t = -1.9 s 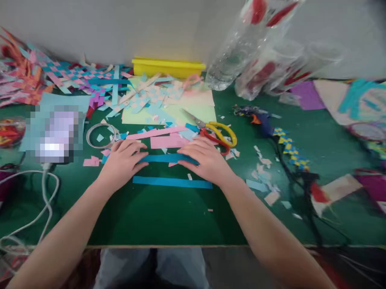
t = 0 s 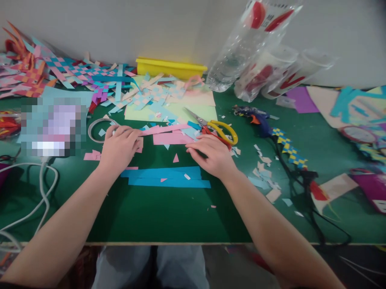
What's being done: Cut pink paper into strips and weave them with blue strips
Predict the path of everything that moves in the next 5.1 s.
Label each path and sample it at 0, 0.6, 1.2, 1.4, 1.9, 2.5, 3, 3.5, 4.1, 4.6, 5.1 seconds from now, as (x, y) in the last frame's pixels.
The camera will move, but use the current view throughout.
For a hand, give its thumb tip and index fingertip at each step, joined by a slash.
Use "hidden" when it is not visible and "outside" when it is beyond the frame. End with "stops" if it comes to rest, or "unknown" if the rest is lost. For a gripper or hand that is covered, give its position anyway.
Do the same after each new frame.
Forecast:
narrow pink paper strip: (158, 130) (162, 135) (163, 139) (162, 138) (159, 134) (159, 135) (160, 137) (160, 137) (160, 138) (156, 139) (157, 159)
left hand: (138, 139)/(144, 136) (135, 135)/(142, 136) (137, 137)/(143, 132) (137, 134)/(132, 123) (128, 127)/(127, 124) (128, 126)/(128, 125) (131, 128)/(130, 126) (133, 133)/(132, 128) (127, 132)/(131, 129) (118, 129)/(124, 119) (124, 132)/(128, 127)
right hand: (190, 150)/(184, 150) (197, 144)/(189, 140) (189, 144)/(188, 137) (189, 144)/(190, 138) (194, 137)/(189, 137) (189, 142)/(188, 139) (190, 143)/(192, 139) (193, 140)/(195, 136) (191, 141)/(193, 137) (187, 147)/(191, 139) (185, 150)/(187, 142)

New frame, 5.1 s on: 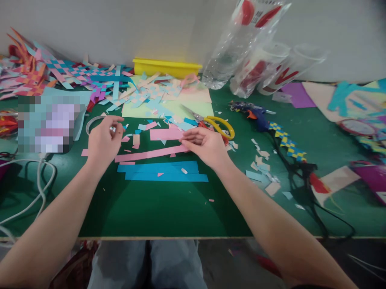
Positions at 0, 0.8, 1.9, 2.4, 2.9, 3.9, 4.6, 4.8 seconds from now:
left hand: (120, 127)/(125, 123) (171, 189)/(181, 176) (149, 148)/(155, 143) (144, 144)/(149, 138) (145, 145)/(151, 140) (143, 144)/(148, 141) (144, 145)/(148, 143) (144, 145)/(150, 143)
right hand: (181, 143)/(183, 137) (186, 139)/(180, 139) (170, 143)/(164, 137) (164, 137)/(163, 134) (155, 148)/(157, 132) (162, 128)/(160, 132) (166, 128)/(158, 131) (166, 112)/(163, 122)

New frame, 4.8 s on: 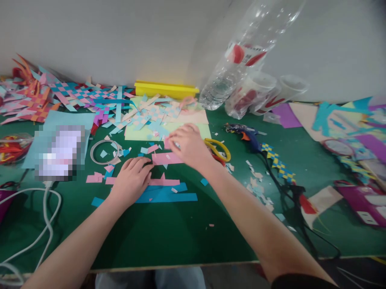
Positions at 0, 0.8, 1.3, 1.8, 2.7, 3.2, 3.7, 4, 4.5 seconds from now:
wide pink paper strip: (169, 159) (166, 160) (168, 157) (176, 140) (173, 117) (153, 157) (148, 167) (132, 153) (132, 157)
left hand: (149, 171)/(154, 167) (148, 170)/(152, 167) (145, 166)/(150, 164) (146, 167)/(150, 166) (129, 154)/(136, 146) (135, 160)/(160, 169) (152, 165)/(158, 166) (139, 149)/(144, 148) (139, 151)/(140, 149)
right hand: (170, 139)/(166, 146) (170, 163)/(169, 157) (170, 152)/(166, 157) (163, 121)/(163, 123) (174, 102)/(175, 103) (151, 125)/(159, 130) (155, 128)/(156, 129) (148, 161)/(156, 160) (151, 178)/(151, 172)

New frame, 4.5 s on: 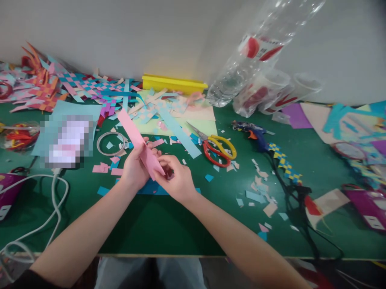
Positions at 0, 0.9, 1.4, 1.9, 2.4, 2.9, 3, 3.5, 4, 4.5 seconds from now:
wide pink paper strip: (141, 145) (148, 147) (170, 157) (195, 135) (192, 139) (199, 138) (202, 138) (202, 139) (202, 137) (205, 136)
left hand: (145, 143)/(147, 141) (163, 158)/(164, 159) (176, 186)/(175, 189) (173, 168)/(169, 164) (164, 163)/(164, 156) (164, 166)/(160, 149) (164, 166)/(159, 148) (164, 161)/(162, 159) (163, 162)/(162, 160) (166, 162)/(163, 163)
right hand: (156, 170)/(157, 164) (175, 165)/(172, 156) (168, 169)/(163, 169) (186, 144)/(184, 145) (181, 146)/(177, 145) (166, 159)/(168, 153) (168, 157)/(171, 153) stops

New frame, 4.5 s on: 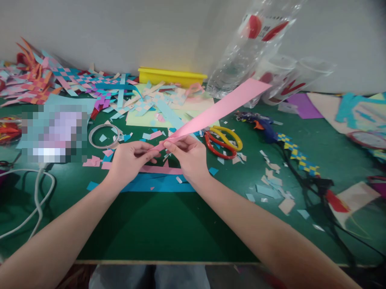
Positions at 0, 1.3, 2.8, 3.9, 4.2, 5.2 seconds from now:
wide pink paper strip: (204, 119) (184, 123) (176, 129) (176, 134) (176, 134) (175, 150)
left hand: (161, 152)/(158, 154) (170, 163)/(157, 166) (169, 166)/(169, 175) (177, 185)/(164, 187) (175, 185)/(163, 184) (176, 201)/(166, 203)
right hand: (164, 143)/(167, 142) (172, 136)/(171, 140) (162, 143)/(165, 145) (168, 138)/(167, 143) (168, 139)/(169, 142) (175, 133)/(166, 140)

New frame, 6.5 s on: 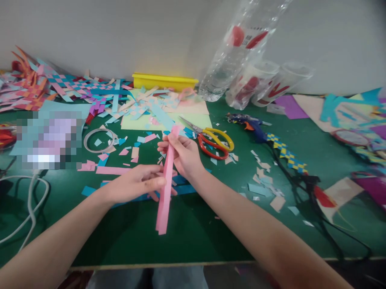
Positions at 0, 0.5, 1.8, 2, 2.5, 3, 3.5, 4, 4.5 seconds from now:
wide pink paper strip: (166, 180) (158, 184) (165, 193) (161, 187) (156, 185) (157, 194) (159, 192) stops
left hand: (173, 183)/(177, 180) (168, 177)/(171, 183) (167, 172)/(168, 180) (162, 167)/(163, 173) (161, 166)/(159, 171) (167, 172)/(163, 181) (168, 173)/(161, 183) (167, 173)/(160, 182) (164, 167)/(161, 170)
right hand: (169, 134)/(163, 139) (170, 132)/(161, 139) (164, 136)/(157, 144) (155, 146)/(154, 147) (151, 156)/(150, 151) (156, 146)/(156, 147) (160, 142)/(159, 147) (161, 141)/(158, 144) (151, 159)/(147, 151)

